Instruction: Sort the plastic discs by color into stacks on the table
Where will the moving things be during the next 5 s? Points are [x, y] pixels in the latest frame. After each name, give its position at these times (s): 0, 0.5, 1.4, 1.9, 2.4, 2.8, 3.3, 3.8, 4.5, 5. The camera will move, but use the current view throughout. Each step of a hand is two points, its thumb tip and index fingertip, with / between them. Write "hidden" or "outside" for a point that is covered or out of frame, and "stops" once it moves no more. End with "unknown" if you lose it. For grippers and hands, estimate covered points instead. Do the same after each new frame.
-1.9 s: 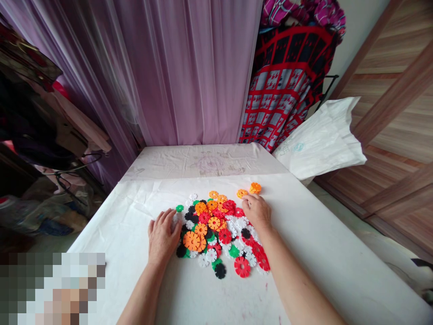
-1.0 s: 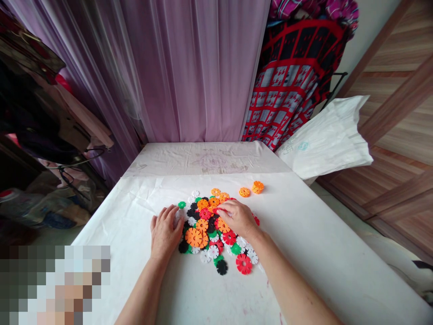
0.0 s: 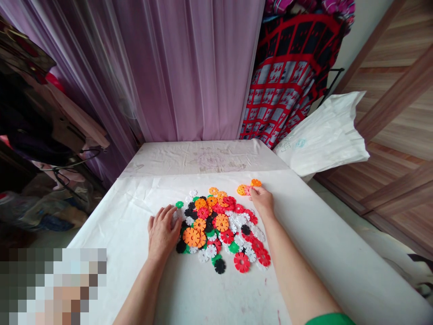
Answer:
orange plastic flower disc: [222, 221] [222, 221] [222, 221] [222, 221] [222, 221] [225, 215] [229, 208] [230, 208] [230, 206] [232, 204]
right hand: [250, 188]/[247, 189] [241, 190]/[237, 189] [242, 193]/[238, 180] [242, 193]/[238, 183] [227, 192]/[226, 191] [224, 200]/[223, 198] [230, 210]/[228, 206] [228, 213]/[225, 203] [228, 211]/[226, 203] [231, 209]/[229, 193]

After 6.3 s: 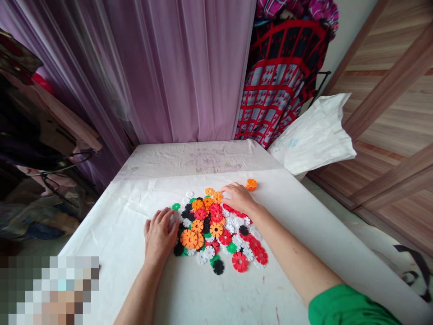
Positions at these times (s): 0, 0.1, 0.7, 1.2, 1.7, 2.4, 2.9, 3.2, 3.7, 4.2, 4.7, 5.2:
orange plastic flower disc: [217, 197] [218, 197] [218, 197] [239, 187] [239, 187] [239, 188] [239, 188] hidden hidden hidden hidden hidden
orange plastic flower disc: hidden hidden hidden [218, 195] [218, 195] [218, 195] [218, 195] [218, 195] [219, 194] [226, 188] [239, 187] [238, 188]
right hand: [224, 199]/[220, 194] [220, 202]/[217, 198] [216, 202]/[216, 191] [239, 189]/[239, 176] [240, 189]/[239, 177] [242, 195]/[233, 182] [243, 193]/[234, 182] [230, 195]/[224, 186] [220, 199]/[216, 190] [227, 193]/[224, 179] [241, 190]/[238, 177] [241, 188]/[236, 179]

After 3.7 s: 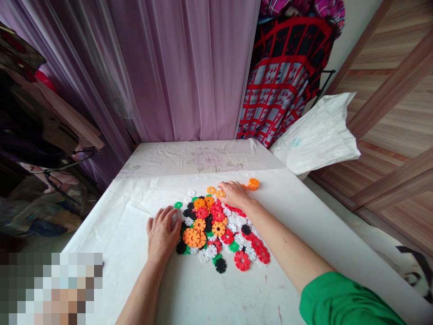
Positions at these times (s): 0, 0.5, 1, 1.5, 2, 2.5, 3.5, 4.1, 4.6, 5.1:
orange plastic flower disc: [221, 193] [228, 187] [241, 186] [240, 188] [242, 187] [242, 187] hidden hidden hidden hidden
orange plastic flower disc: [211, 190] [211, 190] [211, 190] [211, 190] [211, 190] [213, 190] [241, 186] stops
right hand: [222, 198]/[218, 188] [229, 192]/[226, 178] [243, 189]/[240, 176] [243, 187]/[238, 178] [214, 194]/[207, 188] [214, 195]/[208, 183] [242, 190]/[239, 174] [249, 190]/[247, 189] [248, 193]/[245, 196] [245, 194]/[240, 196]

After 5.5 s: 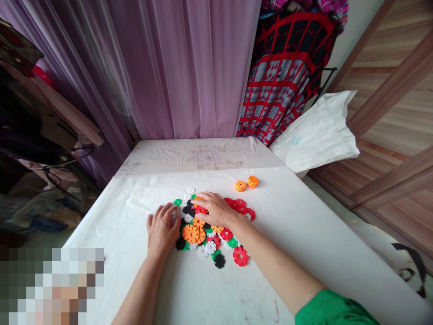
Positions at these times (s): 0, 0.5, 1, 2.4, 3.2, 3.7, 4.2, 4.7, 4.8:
orange plastic flower disc: [217, 227] [217, 227] [217, 227] [233, 201] [240, 184] stops
left hand: [177, 215]/[178, 207] [177, 215]/[178, 207] [210, 247]/[210, 226] [179, 225]/[182, 217] stops
right hand: [198, 213]/[193, 203] [225, 213]/[217, 209] [234, 221]/[227, 218] [232, 208]/[232, 192] [240, 186]/[241, 173] [235, 194]/[231, 193] [238, 189]/[234, 191] [229, 224]/[225, 225] [229, 229]/[225, 229]

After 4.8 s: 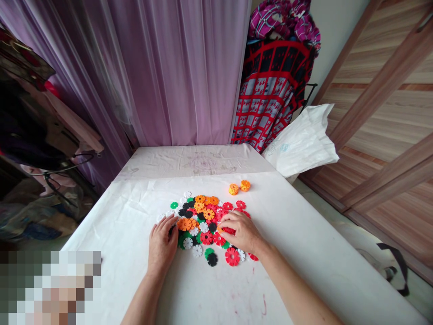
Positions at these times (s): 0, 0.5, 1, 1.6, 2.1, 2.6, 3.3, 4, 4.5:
orange plastic flower disc: [221, 228] [222, 226] [228, 210] [235, 186] [234, 187] [234, 187] hidden hidden hidden
orange plastic flower disc: [214, 200] [214, 200] [214, 200] [214, 200] [214, 200] [214, 199] [235, 184] stops
right hand: [223, 230]/[219, 230] [225, 233]/[220, 224] [229, 213]/[227, 198] [233, 188]/[237, 176] [231, 202]/[227, 200] [213, 202]/[214, 193] [234, 187]/[236, 175] [213, 199]/[211, 194] [202, 203]/[196, 195]

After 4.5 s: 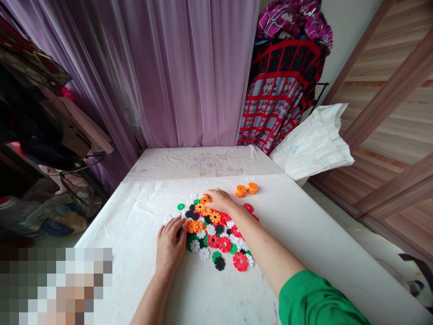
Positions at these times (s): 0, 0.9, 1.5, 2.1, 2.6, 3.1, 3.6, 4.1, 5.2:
orange plastic flower disc: [206, 199] [254, 183] [253, 185] [254, 185] [253, 186] [253, 186] [253, 186] [253, 186] hidden
orange plastic flower disc: [213, 202] [213, 202] [213, 202] [213, 202] [213, 202] [216, 201] [219, 200] [232, 188] [240, 190]
right hand: [208, 204]/[202, 196] [255, 187]/[258, 176] [249, 190]/[250, 177] [247, 187]/[244, 179] [213, 206]/[211, 199] [216, 202]/[216, 192] [218, 204]/[219, 194] [230, 193]/[232, 179] [241, 192]/[236, 188]

